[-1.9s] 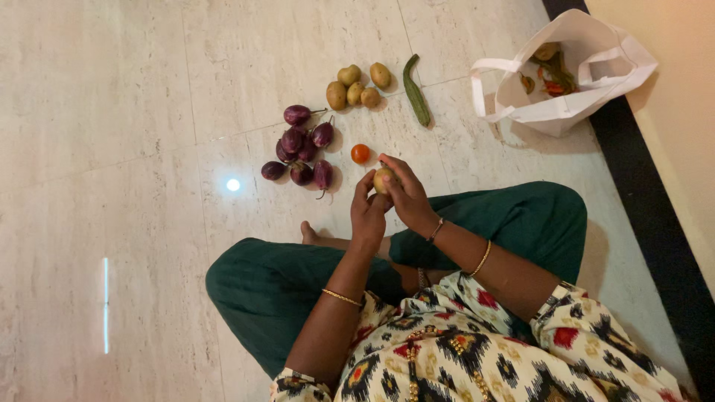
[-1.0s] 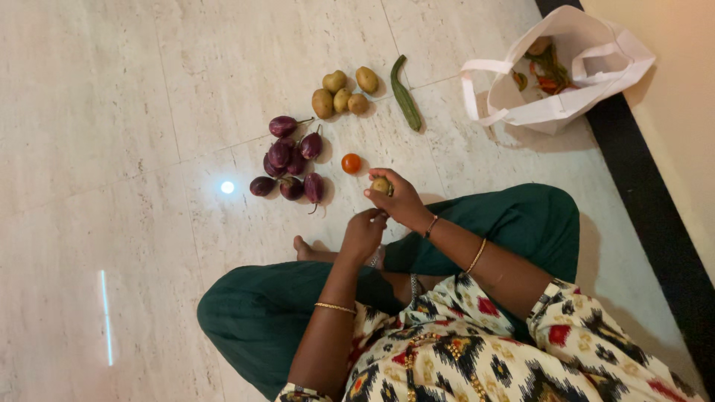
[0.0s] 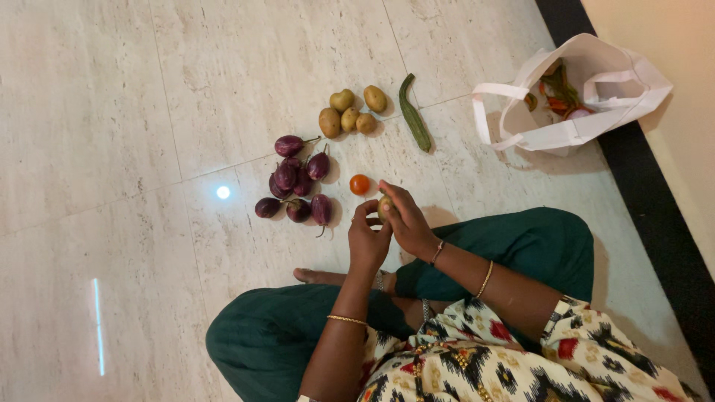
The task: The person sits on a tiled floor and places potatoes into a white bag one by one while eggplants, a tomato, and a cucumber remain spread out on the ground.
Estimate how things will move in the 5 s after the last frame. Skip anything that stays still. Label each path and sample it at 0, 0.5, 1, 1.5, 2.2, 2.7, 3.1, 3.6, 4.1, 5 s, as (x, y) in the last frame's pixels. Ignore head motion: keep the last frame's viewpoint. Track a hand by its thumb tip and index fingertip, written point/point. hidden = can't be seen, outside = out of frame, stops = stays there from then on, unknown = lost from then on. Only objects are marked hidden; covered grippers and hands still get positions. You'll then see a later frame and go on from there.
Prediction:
right hand: (388, 206)/(382, 183) (387, 207)/(377, 194) (390, 197)/(378, 190) (392, 197)/(378, 195) (394, 197)/(382, 192) (395, 195)/(381, 192) (399, 191)/(384, 189) (398, 195)/(383, 192) stops

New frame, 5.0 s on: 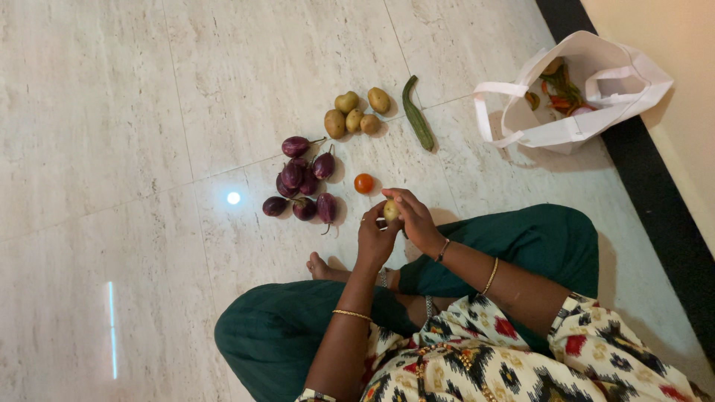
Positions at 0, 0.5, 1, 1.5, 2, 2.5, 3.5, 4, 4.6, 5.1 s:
right hand: (400, 198)/(386, 193) (397, 201)/(382, 196) (398, 199)/(382, 193) (400, 198)/(389, 187) (406, 193)/(391, 182) (407, 191)/(389, 186) (410, 189)/(390, 188) (411, 188)/(390, 185) (413, 185)/(393, 187) (412, 181)/(390, 185)

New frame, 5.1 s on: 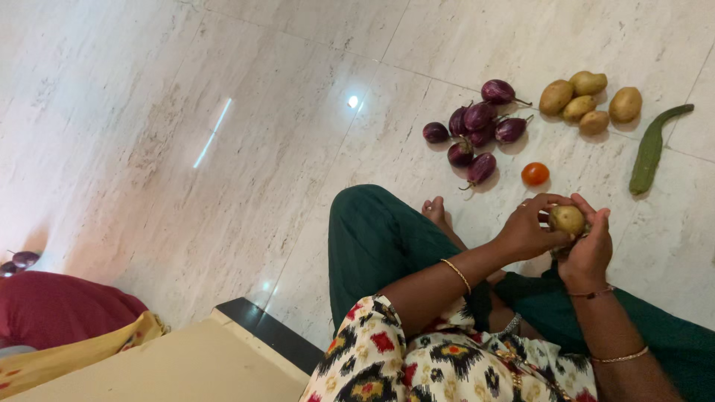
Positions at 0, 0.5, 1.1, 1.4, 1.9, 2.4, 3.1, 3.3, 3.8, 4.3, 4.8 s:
yellow-brown potato: (566, 220) (568, 221) (575, 224) (578, 224) (572, 222) (581, 226) (579, 227) (579, 226) (580, 222) (573, 211) (572, 216)
left hand: (572, 239)/(568, 202) (576, 240)/(564, 207) (580, 231)/(574, 204) (576, 225)/(580, 202) (579, 243)/(568, 204) (577, 239)/(573, 211) (562, 220)/(575, 210) (569, 221)/(575, 209) (572, 223)/(577, 203) (568, 215)/(562, 196) (567, 230)/(573, 199)
right hand: (609, 211)/(572, 197) (611, 215)/(581, 197) (619, 213)/(589, 194) (623, 214)/(592, 194) (621, 213)/(589, 195) (621, 210)/(592, 195) (611, 208)/(590, 196) (599, 208)/(587, 195) (607, 208)/(589, 193) (588, 214)/(595, 193) (578, 212)/(580, 190)

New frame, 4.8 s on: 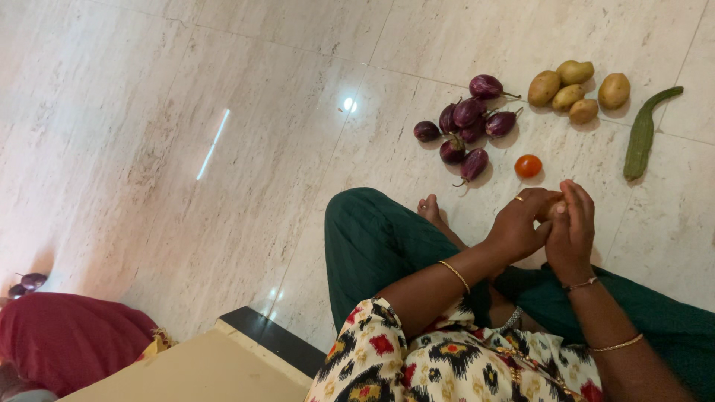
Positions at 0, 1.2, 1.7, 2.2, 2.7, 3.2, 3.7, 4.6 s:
left hand: (554, 223)/(556, 193) (563, 239)/(558, 203) (560, 226)/(545, 190) (563, 231)/(560, 196) (565, 230)/(559, 199) (563, 236)/(559, 202) (553, 224)/(557, 204) (558, 226)/(554, 190)
right hand: (563, 204)/(563, 183) (591, 194)/(566, 188) (573, 200)/(572, 183) (586, 197)/(577, 183) (582, 198)/(574, 184) (579, 199)/(573, 186) (579, 198)/(568, 187) (566, 199)/(567, 183)

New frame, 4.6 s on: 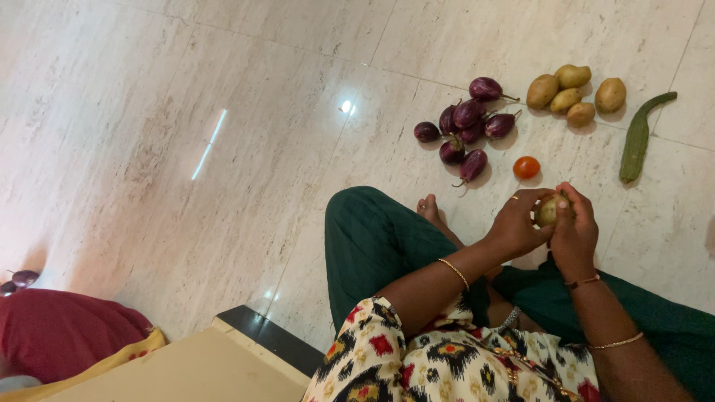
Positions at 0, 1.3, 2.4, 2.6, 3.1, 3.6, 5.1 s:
yellow-brown potato: (551, 210) (554, 211) (548, 202) (548, 202) (550, 214) (554, 212) (556, 225)
left hand: (556, 226)/(551, 191) (554, 230)/(553, 192) (555, 210)/(533, 191) (553, 210)/(538, 193) (559, 227)/(544, 197) (556, 223)/(544, 205) (563, 234)/(565, 208)
right hand: (563, 200)/(564, 185) (578, 202)/(568, 188) (568, 203)/(562, 188) (566, 209)/(560, 189) (568, 210)/(554, 193) (559, 209)/(570, 185) (558, 209)/(562, 208)

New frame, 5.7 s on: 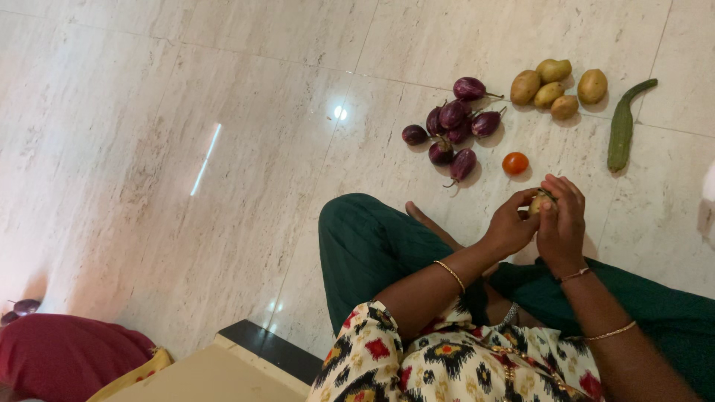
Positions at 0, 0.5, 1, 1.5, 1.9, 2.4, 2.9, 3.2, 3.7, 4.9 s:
yellow-brown potato: (541, 204) (540, 211) (542, 211) (539, 207) (543, 212) (550, 215) (553, 218) (550, 213) stops
left hand: (545, 216)/(538, 192) (548, 220)/(537, 193) (547, 222)/(537, 203) (544, 214)/(537, 199) (549, 226)/(539, 206) (549, 218)/(542, 203) (550, 218)/(541, 206) (550, 224)/(539, 209) (549, 225)/(541, 207) (554, 229)/(547, 206)
right hand: (547, 199)/(544, 184) (549, 193)/(538, 191) (557, 191)/(541, 192) (547, 194)/(541, 192) (549, 193)/(541, 194) (567, 190)/(552, 191) (571, 187)/(548, 192) (572, 188)/(544, 193) (575, 191)/(548, 194) (577, 195)/(546, 196)

